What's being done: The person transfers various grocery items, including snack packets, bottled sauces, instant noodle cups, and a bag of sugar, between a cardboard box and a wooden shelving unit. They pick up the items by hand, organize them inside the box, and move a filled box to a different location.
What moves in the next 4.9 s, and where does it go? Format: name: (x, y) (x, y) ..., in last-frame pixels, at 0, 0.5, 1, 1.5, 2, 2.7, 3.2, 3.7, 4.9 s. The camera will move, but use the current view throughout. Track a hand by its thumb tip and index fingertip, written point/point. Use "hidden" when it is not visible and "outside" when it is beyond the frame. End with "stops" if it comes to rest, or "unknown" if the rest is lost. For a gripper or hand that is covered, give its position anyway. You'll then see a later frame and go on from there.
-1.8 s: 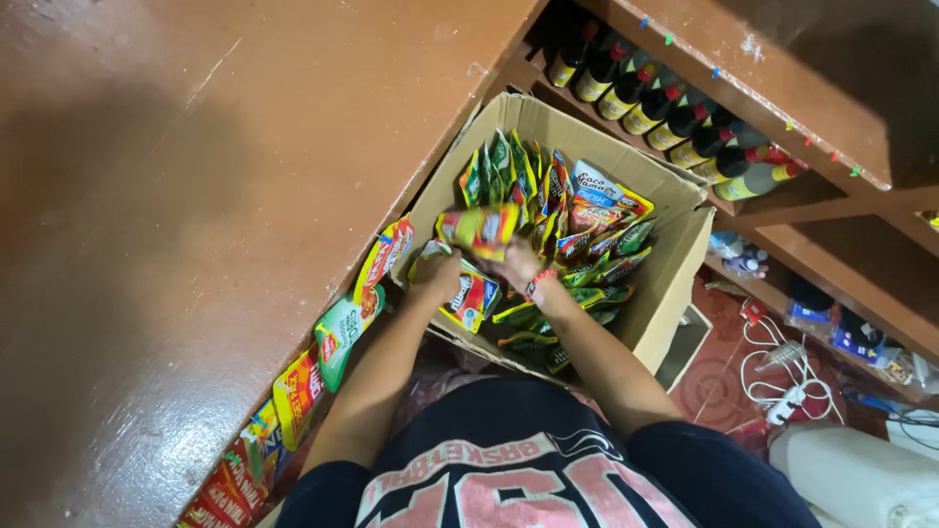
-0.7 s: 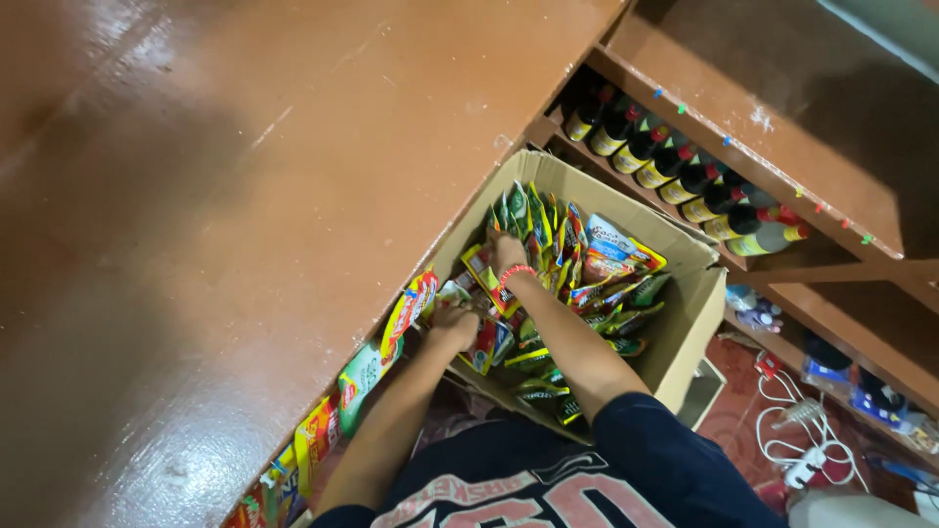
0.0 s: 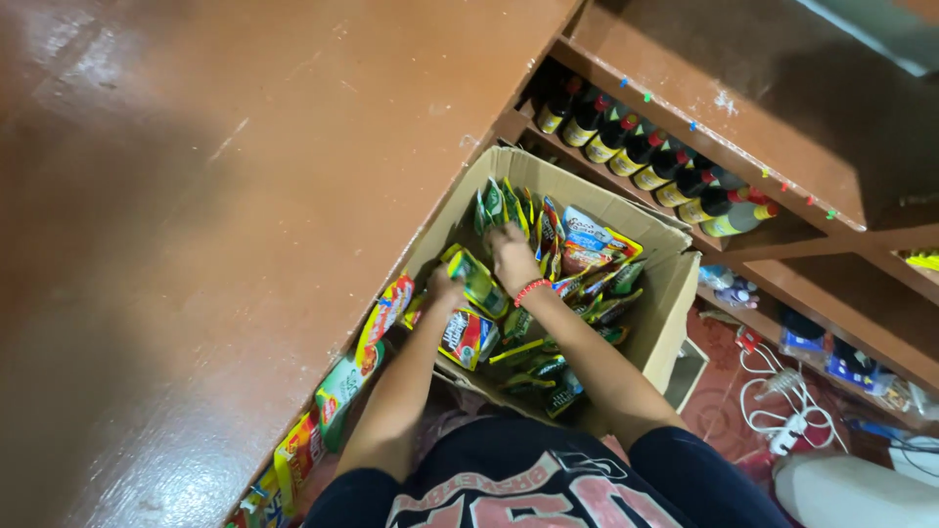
white and green pouch: hidden hidden hidden hidden hidden (480, 207) (483, 219) (464, 324) (467, 325)
left hand: (467, 277)/(460, 264) (455, 286)/(449, 256) (461, 272)/(466, 216) (467, 301)/(471, 288) (454, 307)/(454, 290) (453, 308)/(468, 291) (455, 308)/(466, 284) (482, 263)/(491, 248) (460, 291)/(463, 266)
right hand: (501, 252)/(487, 240) (500, 262)/(509, 236) (503, 259)/(497, 251) (501, 257)/(488, 248) (489, 246)/(483, 231) (486, 234)/(492, 216) (491, 222)/(492, 216) (471, 332)/(468, 330) (525, 226)/(510, 202)

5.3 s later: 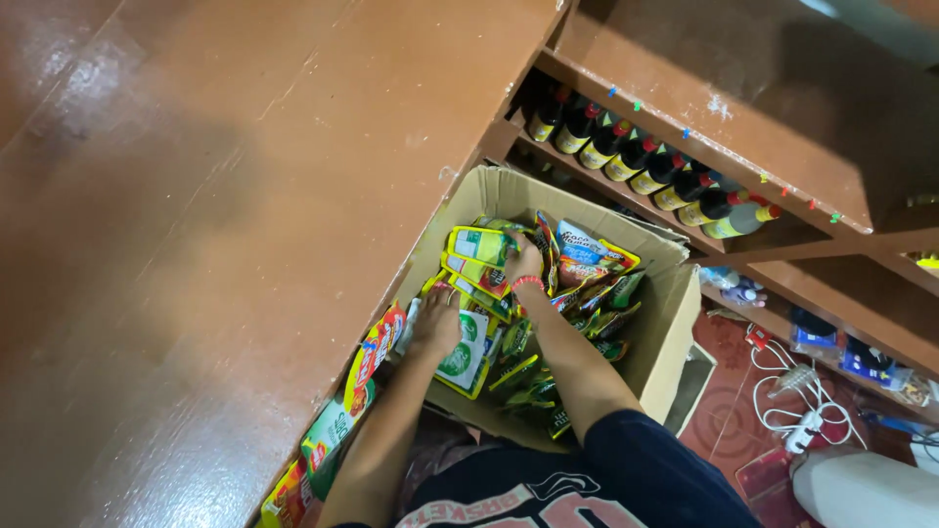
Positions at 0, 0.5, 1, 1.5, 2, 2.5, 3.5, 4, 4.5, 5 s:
red and yellow Datu Puti pouch: hidden hidden hidden (522, 239) (492, 256) (483, 249) (486, 239) (501, 252) hidden hidden
pink sauce pouch: hidden hidden hidden hidden hidden (600, 229) (637, 244) (500, 226) (534, 227) (576, 231)
left hand: (455, 313)/(454, 289) (461, 312)/(464, 290) (513, 312)/(520, 296) (505, 280)/(505, 272) (453, 253)/(473, 245) (483, 262)/(462, 241) (529, 260)/(529, 248) (462, 229)/(467, 242) (487, 248)/(484, 247) (500, 287)/(503, 247)
right hand: (511, 248)/(508, 228) (523, 258)/(526, 227) (546, 261)/(541, 259) (544, 227)/(535, 220) (520, 254)/(517, 241) (530, 290)/(531, 263) (544, 259)/(530, 243) (563, 296)/(555, 291) (556, 272)/(544, 253) (552, 260)/(538, 244)

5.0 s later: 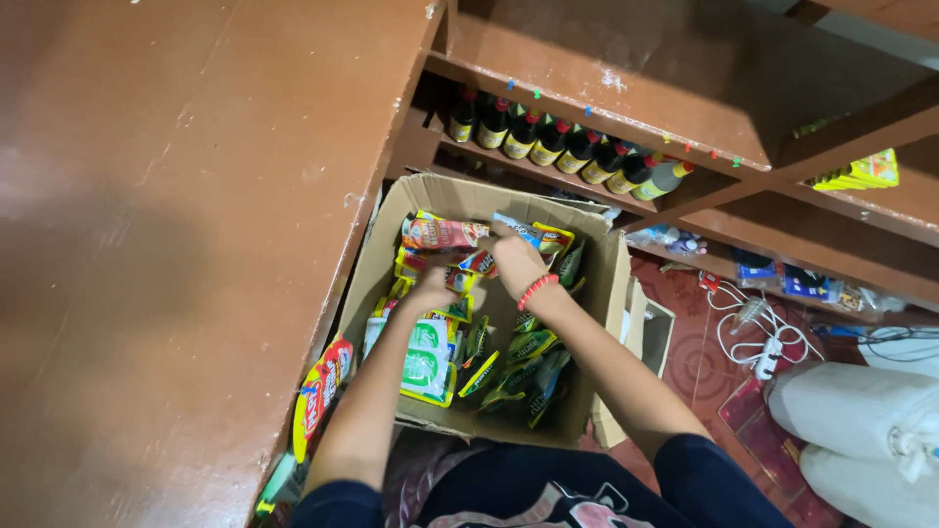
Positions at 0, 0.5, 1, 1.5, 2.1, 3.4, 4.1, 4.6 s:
light blue Coco Mama pouch: (515, 230) (514, 238) (462, 245) (417, 285) (417, 280) hidden hidden hidden
red and yellow Datu Puti pouch: (477, 263) (434, 225) (435, 216) (435, 216) (435, 216) (435, 216) (435, 216) hidden
red and yellow Datu Puti pouch: hidden hidden hidden hidden (518, 246) (492, 235) (482, 218) (433, 201)
left hand: (456, 291)/(453, 252) (440, 240)/(441, 234) (484, 268)/(462, 221) (441, 301)/(442, 292) (477, 348)/(477, 348) (413, 266)/(416, 243) (419, 242)/(431, 231) (415, 261)/(424, 255)
right hand: (497, 258)/(481, 244) (527, 238)/(516, 212) (520, 263)/(496, 253) (529, 313)/(519, 308) (477, 276)/(459, 272) (500, 260)/(514, 248) (490, 247)/(495, 238) (461, 239)/(441, 210)

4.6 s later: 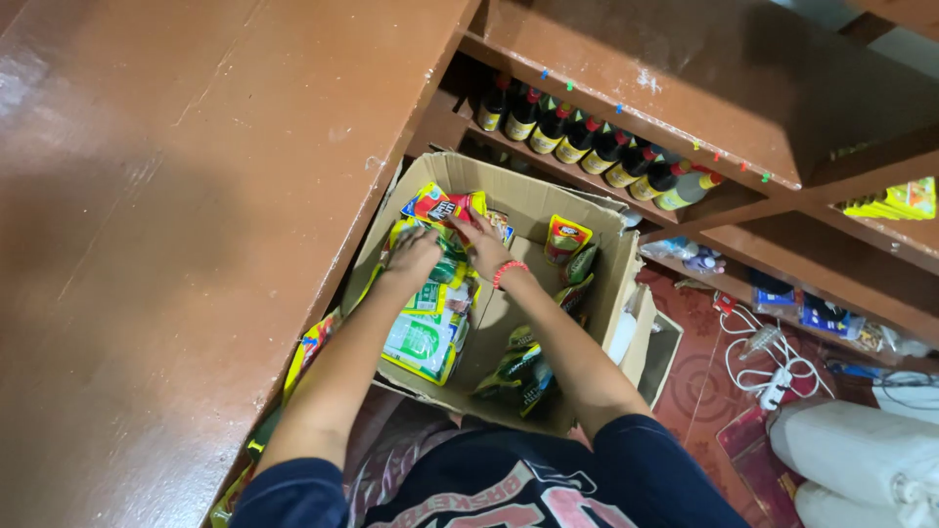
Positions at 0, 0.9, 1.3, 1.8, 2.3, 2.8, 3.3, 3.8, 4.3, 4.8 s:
red and yellow sauce pouch: (566, 238) (527, 262) (471, 245) (442, 222) (432, 222) (422, 221) (424, 232) (424, 232) hidden hidden
green and red Del Monte pouch: hidden hidden hidden (569, 255) (569, 255) (569, 255) (576, 247) (509, 206) (463, 203) (486, 200)
green Datu Puti pouch: hidden (500, 378) (491, 336) (416, 286) (421, 293) (412, 303) (412, 303) (412, 303) hidden hidden
green Datu Puti pouch: hidden hidden hidden hidden hidden hidden (487, 365) (508, 366) (393, 289) (403, 268)
yellow and red sauce pouch: hidden hidden hidden hidden hidden hidden hidden (467, 239) (440, 248) (440, 248)
left hand: (422, 263)/(432, 257) (531, 349)/(524, 335) (478, 314)/(478, 316) (401, 253)/(399, 205) (412, 277)/(412, 240) (431, 256)/(426, 241) (506, 353)/(496, 329) (489, 374)/(492, 370) (444, 307)/(436, 301) (438, 293)/(436, 293)
right hand: (471, 245)/(453, 213) (539, 250)/(537, 245) (489, 242)/(462, 234) (454, 235)/(446, 208) (427, 239)/(419, 218) (469, 270)/(446, 250) (564, 278)/(562, 267) (524, 231)/(508, 227) (490, 251)/(463, 214) (543, 326)/(539, 319)

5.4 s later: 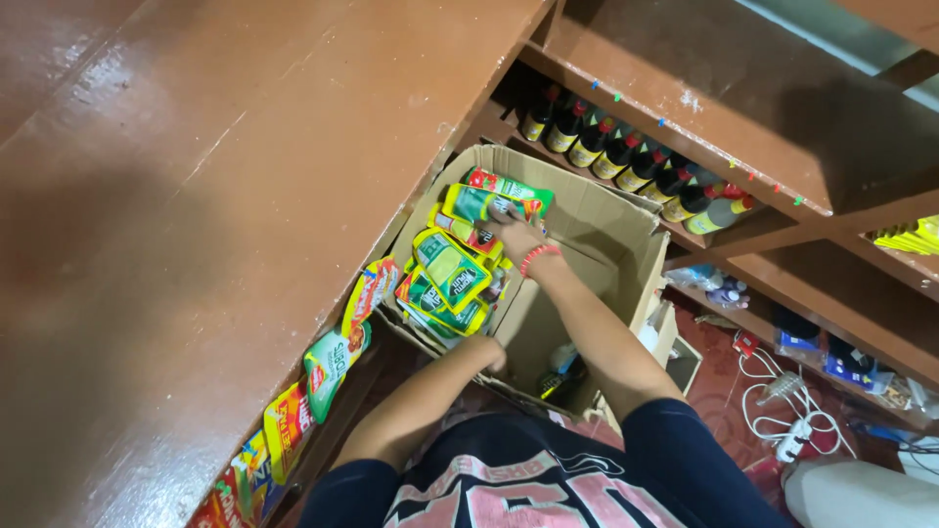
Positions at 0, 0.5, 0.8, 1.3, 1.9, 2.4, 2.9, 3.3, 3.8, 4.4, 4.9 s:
green Datu Puti pouch: (484, 207) (509, 200) stops
pale blue and white pouch: hidden hidden (593, 313) (474, 280) (471, 266) (486, 265) stops
left hand: (497, 378)/(504, 368) (500, 318)/(503, 319) (482, 273)/(490, 268) (476, 250)/(485, 235) (489, 299)/(489, 261) (679, 143)/(701, 124) (646, 57)/(664, 49) outside outside outside outside
right hand: (513, 243)/(476, 224) (585, 376)/(564, 358) (576, 338)/(575, 337) (476, 315)/(443, 299) (504, 339)/(481, 321) (661, 241)/(654, 219) outside outside outside outside outside

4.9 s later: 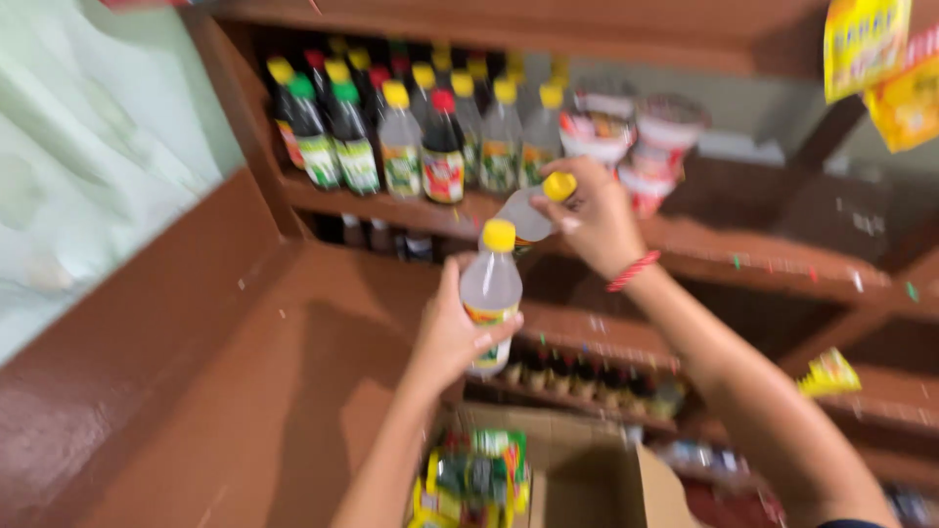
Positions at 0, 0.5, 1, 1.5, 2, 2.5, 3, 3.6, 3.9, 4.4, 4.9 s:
clear vinegar bottle with yellow cap: (490, 298) (572, 413) (543, 479) (568, 493) (583, 502) (568, 493) (567, 483) (587, 497) stops
clear vinegar bottle with yellow cap: (525, 213) (616, 460) (610, 458) (605, 457) stops
bag of white sugar: hidden hidden hidden hidden (652, 494) (652, 494) (652, 494) (652, 499) (665, 525) (568, 470) (362, 418)
left hand: (522, 320)/(481, 264) (583, 443)/(588, 382) (559, 507)/(543, 452) (581, 516)/(565, 477) (593, 511)/(597, 480) (584, 508)/(574, 447) (580, 502)/(569, 446) (601, 512)/(574, 456) (588, 504)/(560, 452) (574, 462)/(542, 420) (367, 410)/(343, 383)
right hand: (533, 204)/(546, 174) (617, 455)/(610, 431) (600, 483)/(600, 479) (615, 479)/(615, 468) outside/(668, 493) outside/(634, 498) outside/(655, 525) outside outside (573, 496)/(576, 455) (605, 527)/(630, 480)

